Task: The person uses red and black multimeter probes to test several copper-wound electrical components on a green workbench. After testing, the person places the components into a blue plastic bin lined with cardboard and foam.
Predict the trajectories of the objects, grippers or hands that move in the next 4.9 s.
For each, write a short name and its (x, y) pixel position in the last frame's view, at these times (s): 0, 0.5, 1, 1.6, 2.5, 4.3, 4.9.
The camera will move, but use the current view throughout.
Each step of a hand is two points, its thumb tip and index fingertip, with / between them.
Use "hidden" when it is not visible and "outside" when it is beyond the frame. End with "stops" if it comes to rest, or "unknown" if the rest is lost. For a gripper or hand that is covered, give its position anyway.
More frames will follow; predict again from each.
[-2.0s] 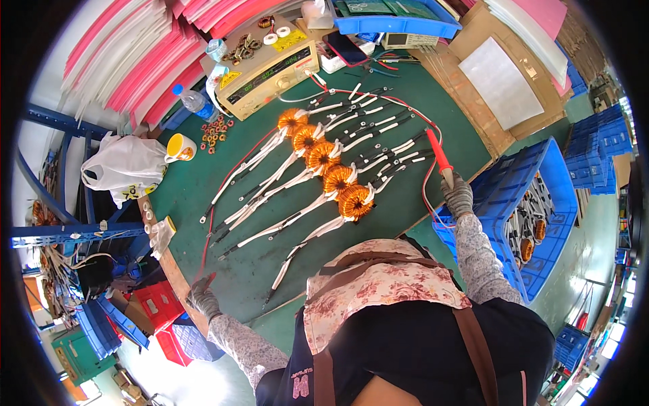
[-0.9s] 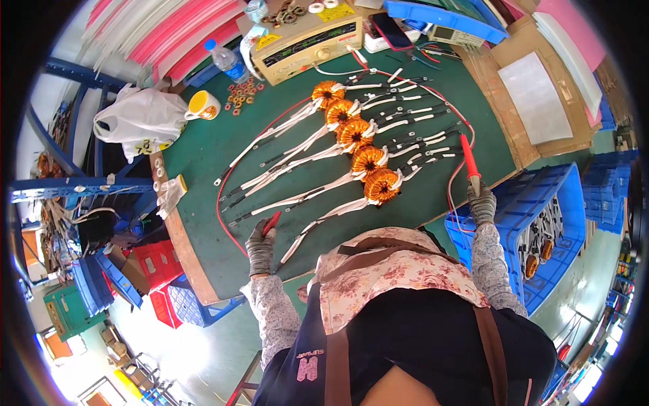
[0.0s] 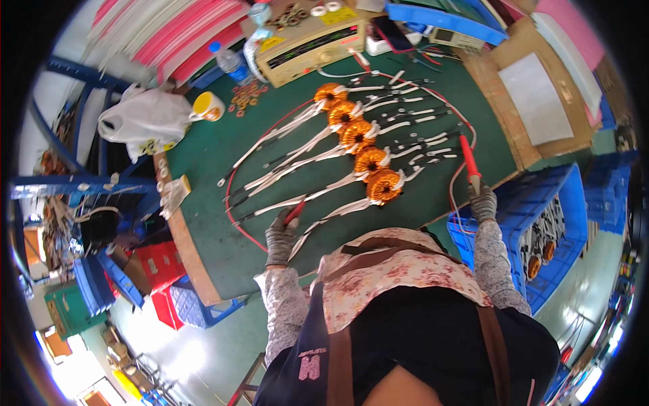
long red test probe with white handle: (469, 159) (470, 160) (470, 161) (475, 161) (479, 178) (470, 176) (477, 181)
small red test clip on red wire: (294, 212) (294, 213) (292, 218) (234, 236) (240, 237) (284, 241) (287, 243)
left hand: (296, 220)/(291, 210) (297, 221)/(292, 210) (298, 224)/(294, 213) (239, 239)/(234, 234) (241, 244)/(234, 237) (281, 245)/(278, 238) (288, 246)/(286, 239)
right hand: (471, 186)/(476, 180) (471, 187)/(477, 182) (473, 188)/(479, 181) (476, 187)/(483, 182) (477, 206)/(484, 202) (472, 207)/(477, 203) (478, 210)/(483, 205)

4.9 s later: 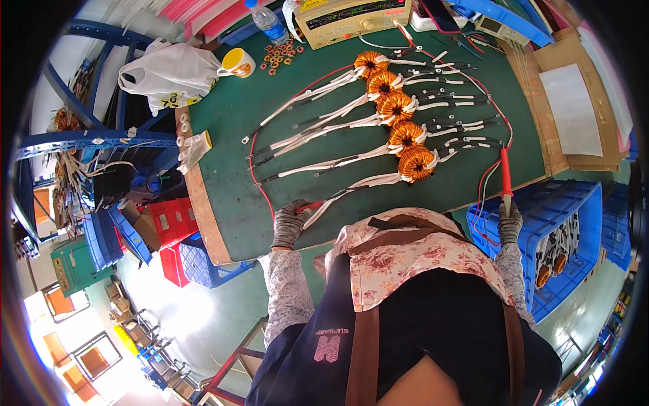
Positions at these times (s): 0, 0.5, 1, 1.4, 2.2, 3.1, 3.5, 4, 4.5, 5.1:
copper-wound toroidal coil with white leads: (417, 163) (417, 163) (417, 163) (417, 163) (417, 163) (417, 163) (422, 165) (490, 186) (564, 173) (590, 242)
long red test probe with white handle: (506, 175) (507, 176) (510, 175) (501, 169) (508, 160) (519, 127) (527, 125) stops
small red test clip on red wire: (310, 207) (291, 222) (278, 248) (278, 245) (251, 243) (259, 246) (259, 246) (259, 246) hidden hidden
left hand: (309, 211)/(307, 203) (297, 223)/(293, 216) (278, 250)/(275, 245) (276, 247)/(273, 243) (250, 236)/(247, 234) (375, 175)/(387, 177) (391, 181)/(394, 177) (431, 189)/(433, 173) (558, 142)/(562, 144) (567, 237)/(571, 229)
right hand: (502, 204)/(507, 201) (503, 205)/(509, 202) (506, 205)/(511, 201) (499, 200)/(504, 197) (515, 181)/(509, 186) (533, 153)/(538, 142) (472, 165)/(464, 162) (530, 197)/(517, 189) (556, 154)/(560, 146) (582, 227)/(583, 221)

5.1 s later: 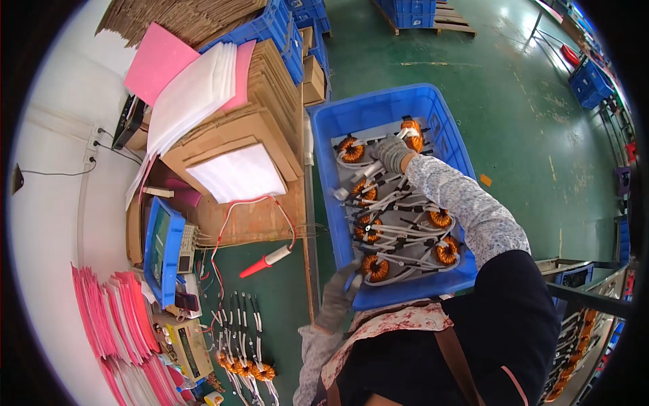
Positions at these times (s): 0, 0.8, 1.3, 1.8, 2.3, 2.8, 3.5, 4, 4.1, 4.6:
large white foam sheet: (193, 98) (193, 98) (193, 98) (176, 112) (165, 117) (377, 138) (376, 159) (390, 152) (386, 152) (383, 135)
small white foam sheet: (238, 175) (238, 175) (238, 175) (238, 175) (238, 175) (235, 176) (237, 189) (239, 190) (258, 189) (339, 204)
brown cardboard sheet: (231, 150) (231, 150) (231, 150) (231, 150) (231, 150) (227, 155) (237, 185) (265, 169) (287, 165) (379, 165)
left hand: (360, 279)/(356, 262) (354, 269)/(355, 261) (351, 264)/(358, 253) (265, 235)/(270, 224) (252, 187)/(244, 173) (251, 171)/(237, 152) (215, 198)/(210, 187) (192, 205)/(190, 194) (209, 200)/(210, 190) (292, 191)/(291, 180)
right hand: (387, 160)/(379, 155) (379, 189)/(373, 173) (260, 135)/(253, 118) (221, 109)/(210, 93) (222, 93)/(209, 83) (459, 186)/(455, 172) (385, 199)/(378, 175) (384, 202)/(374, 178) (377, 201)/(372, 176) (395, 206)/(391, 208)

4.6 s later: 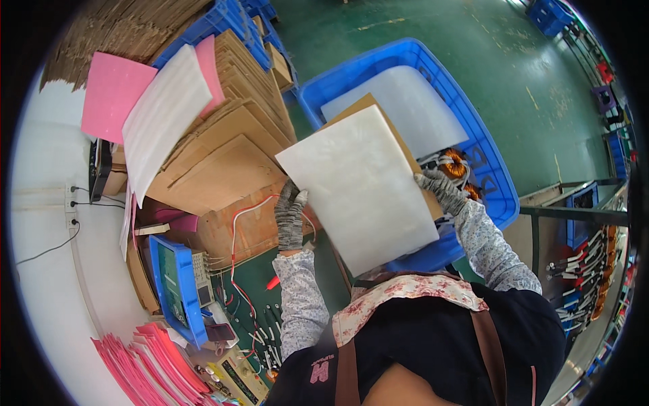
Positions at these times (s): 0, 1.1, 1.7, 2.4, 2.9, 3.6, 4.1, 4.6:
copper-wound toroidal coil with white leads: (319, 382) (319, 382) (319, 382) (319, 382) (319, 382) (319, 382) (319, 382) (332, 380)
large white foam sheet: (411, 110) (411, 110) (411, 110) (382, 107) (382, 113) (388, 130) stops
small white foam sheet: (360, 190) (437, 169) (443, 176) (444, 177) (444, 177) (444, 179) (448, 186) (441, 245)
brown cardboard sheet: (390, 137) (398, 217) (390, 206) (388, 210) (393, 210) (391, 212) (395, 228) (400, 241)
left hand: (303, 190)/(297, 178) (390, 172)/(387, 163) (406, 197)/(400, 172) (415, 226)/(422, 211) (420, 227)/(428, 212) (418, 234)/(411, 214) (423, 262)/(420, 245) (321, 383)/(317, 385)
right hand: (418, 176)/(412, 179) (510, 191)/(514, 181) (421, 151)/(425, 129) (405, 91)/(399, 68) (400, 87)/(392, 72) (416, 172)/(409, 153) (433, 209)/(420, 202) (345, 349)/(337, 349)

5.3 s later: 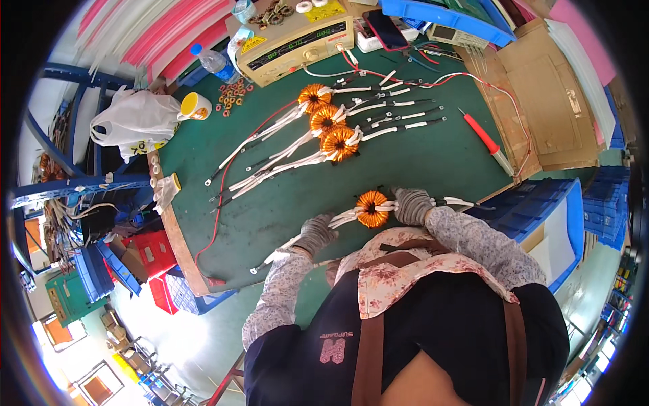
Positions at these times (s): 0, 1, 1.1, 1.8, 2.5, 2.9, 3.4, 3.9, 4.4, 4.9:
copper-wound toroidal coil with white leads: (372, 209) (607, 275) (589, 264) (506, 246) (515, 251) stops
copper-wound toroidal coil with white leads: (339, 142) (339, 142) (339, 142) (339, 142) (367, 176) (380, 201) (495, 156) (594, 229) (548, 234) (524, 230)
left hand: (338, 234)/(328, 216) (527, 242)/(534, 212) (507, 232)/(512, 221) (460, 213)/(461, 202) (351, 194)/(345, 172) (344, 214)/(336, 208) (480, 160)/(468, 135) (565, 269)/(572, 231) (517, 235)/(519, 229) (473, 223)/(476, 213)
right hand: (397, 207)/(397, 196) (578, 254)/(592, 247) (579, 274)/(597, 271) (501, 263)/(518, 239) (398, 178)/(388, 155) (408, 201)/(408, 194) (506, 180)/(508, 158) (580, 249)/(581, 215) (553, 251)/(564, 233) (526, 242)/(538, 223)

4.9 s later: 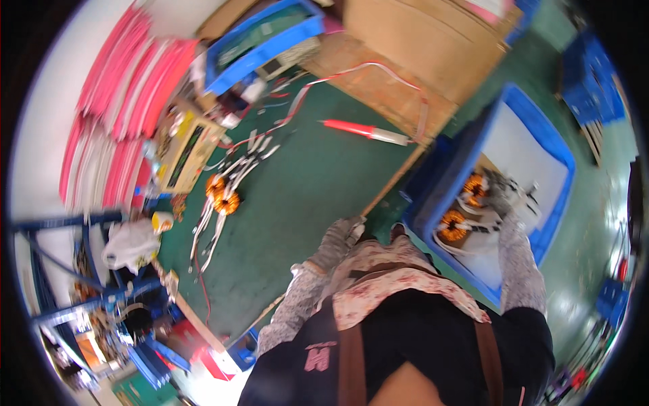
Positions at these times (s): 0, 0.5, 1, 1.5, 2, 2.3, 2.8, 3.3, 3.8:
copper-wound toroidal coil with white leads: (226, 201) (234, 203) (252, 232) (266, 228) (274, 127) (525, 115) (506, 147) (493, 154) hidden
left hand: (360, 231)/(361, 220) (237, 206)/(223, 201) (263, 250)/(247, 232) (264, 253)/(259, 250) (315, 193)/(306, 148) (449, 224)/(453, 173) (411, 185)/(414, 175) (366, 205)/(365, 196) (226, 191)/(213, 191)
right hand: (481, 201)/(487, 172) (348, 196)/(339, 180) (273, 216)/(259, 206) (286, 223)/(298, 219) (301, 170)/(315, 127) (486, 154)/(497, 116) (511, 168)/(516, 141) (507, 173)/(508, 152) (432, 174)/(426, 159)

